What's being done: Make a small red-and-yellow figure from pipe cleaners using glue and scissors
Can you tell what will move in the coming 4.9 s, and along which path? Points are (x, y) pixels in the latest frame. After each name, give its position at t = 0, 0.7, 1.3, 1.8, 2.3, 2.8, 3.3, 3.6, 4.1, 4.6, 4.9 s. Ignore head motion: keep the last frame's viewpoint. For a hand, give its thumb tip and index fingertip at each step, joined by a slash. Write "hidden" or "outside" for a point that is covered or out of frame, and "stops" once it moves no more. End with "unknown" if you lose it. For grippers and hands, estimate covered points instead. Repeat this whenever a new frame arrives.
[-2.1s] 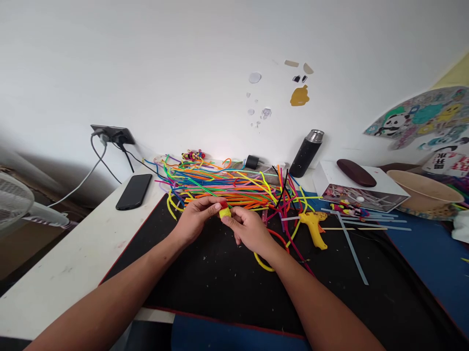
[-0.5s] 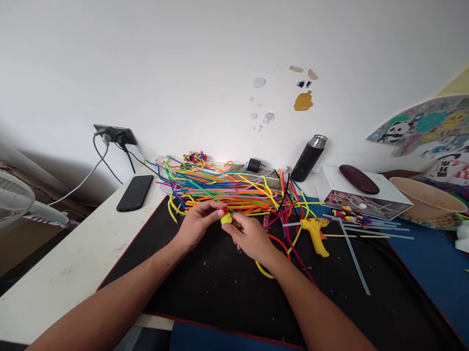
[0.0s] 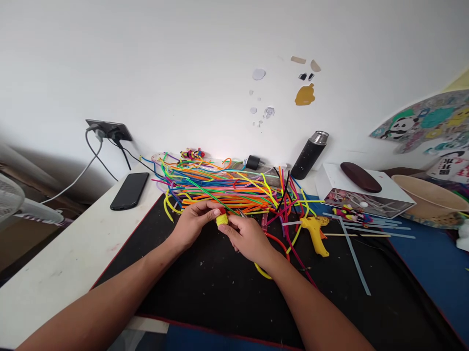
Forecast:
left hand: (221, 210)/(222, 209) (225, 216)/(226, 209) (224, 214)/(226, 213) (224, 214)/(224, 209) (220, 216)/(226, 211) stops

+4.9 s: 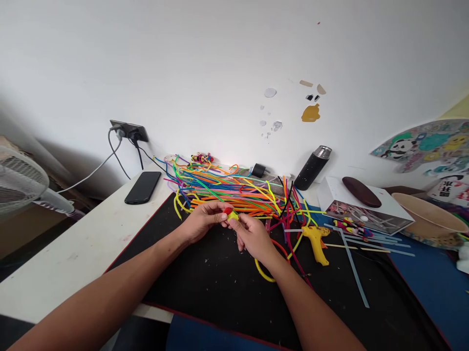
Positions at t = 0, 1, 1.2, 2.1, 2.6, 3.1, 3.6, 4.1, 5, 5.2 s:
right hand: (229, 219)/(231, 230) (229, 218)/(230, 231) (228, 219)/(230, 231) (227, 220)/(230, 231) (226, 220)/(228, 229) (229, 219)/(227, 227) (225, 224)/(234, 237) (224, 225)/(237, 239) (227, 221)/(227, 233) (226, 221)/(225, 232)

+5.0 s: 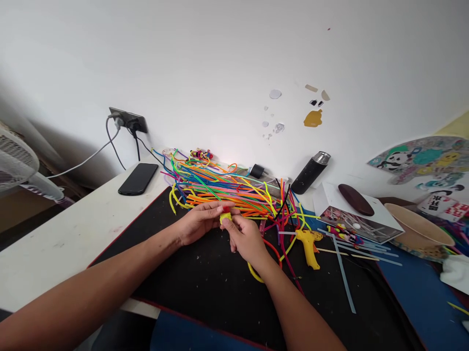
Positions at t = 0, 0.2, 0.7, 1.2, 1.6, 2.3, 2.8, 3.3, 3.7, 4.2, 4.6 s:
small red-and-yellow pipe cleaner figure: (225, 216) (224, 216) (223, 216) (223, 216) (223, 215) (223, 215) (222, 214) (224, 220) (225, 237) stops
left hand: (224, 208)/(234, 205) (225, 211)/(232, 207) (223, 211)/(231, 205) (224, 210)/(231, 205) (224, 210)/(231, 204) (224, 210)/(229, 204) (222, 209)/(229, 203) (226, 218)/(230, 211) (229, 234)/(234, 234) (226, 248)/(235, 234) (223, 242)/(232, 233)
right hand: (223, 219)/(222, 231) (222, 219)/(219, 230) (228, 213)/(226, 232) (227, 214)/(222, 230) (224, 216)/(219, 228) (225, 215)/(218, 227) (227, 213)/(220, 225) (248, 201)/(241, 213) (247, 201)/(240, 214) stops

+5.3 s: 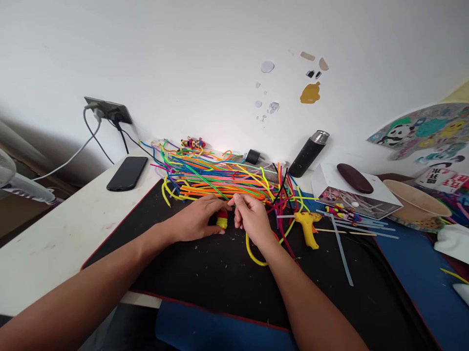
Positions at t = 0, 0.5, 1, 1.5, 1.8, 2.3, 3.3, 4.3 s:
left hand: (223, 231)/(229, 215) (226, 233)/(229, 209) (217, 197)/(211, 199) (217, 194)/(211, 198) (214, 188)/(209, 196) (222, 176)/(209, 191) (215, 176)/(215, 171) (232, 193)/(245, 186)
right hand: (234, 192)/(230, 206) (233, 193)/(229, 206) (233, 194)/(237, 204) (239, 190)/(248, 210) (238, 191)/(244, 209) (233, 196)/(228, 205) (266, 185)/(263, 193) (258, 203)/(256, 213)

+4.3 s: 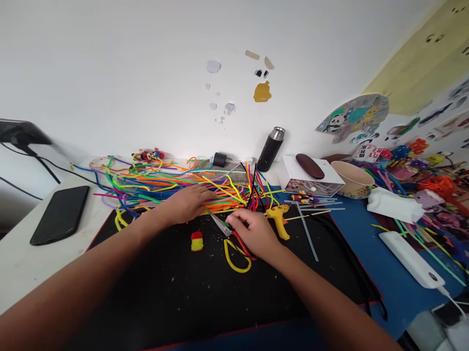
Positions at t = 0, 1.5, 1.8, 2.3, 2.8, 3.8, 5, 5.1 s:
left hand: (204, 206)/(217, 195) (214, 194)/(211, 198) (226, 217)/(224, 212) (223, 203)/(218, 206) (227, 196)/(224, 200) (223, 198)/(217, 210) (200, 234)/(194, 239) (200, 235)/(193, 240)
right hand: (230, 216)/(230, 225) (217, 254)/(214, 258) (217, 255)/(215, 259) (217, 257)/(214, 260) (217, 258)/(215, 260) (220, 251)/(217, 258) (203, 226)/(205, 232) (204, 226)/(206, 232)

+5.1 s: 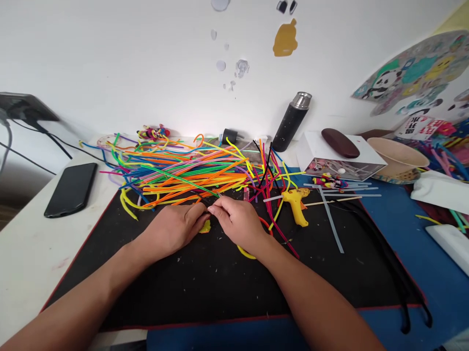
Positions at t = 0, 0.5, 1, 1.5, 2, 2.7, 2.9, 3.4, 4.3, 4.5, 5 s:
left hand: (207, 217)/(200, 222) (206, 220)/(199, 221) (225, 216)/(220, 222) (224, 217)/(213, 216) (216, 219)/(217, 219) (250, 182)/(256, 184) (253, 188)/(245, 190) (251, 182)/(252, 185) (288, 206)/(286, 210) (286, 199)/(283, 201) (285, 196)/(282, 194)
right hand: (211, 207)/(214, 214) (211, 208)/(214, 215) (217, 201)/(221, 208) (216, 203)/(221, 207) (222, 197)/(226, 201) (205, 221)/(214, 222) (204, 225)/(214, 224) (203, 227)/(212, 224) (203, 229)/(204, 219) (203, 230)/(205, 223) (200, 232)/(203, 225)

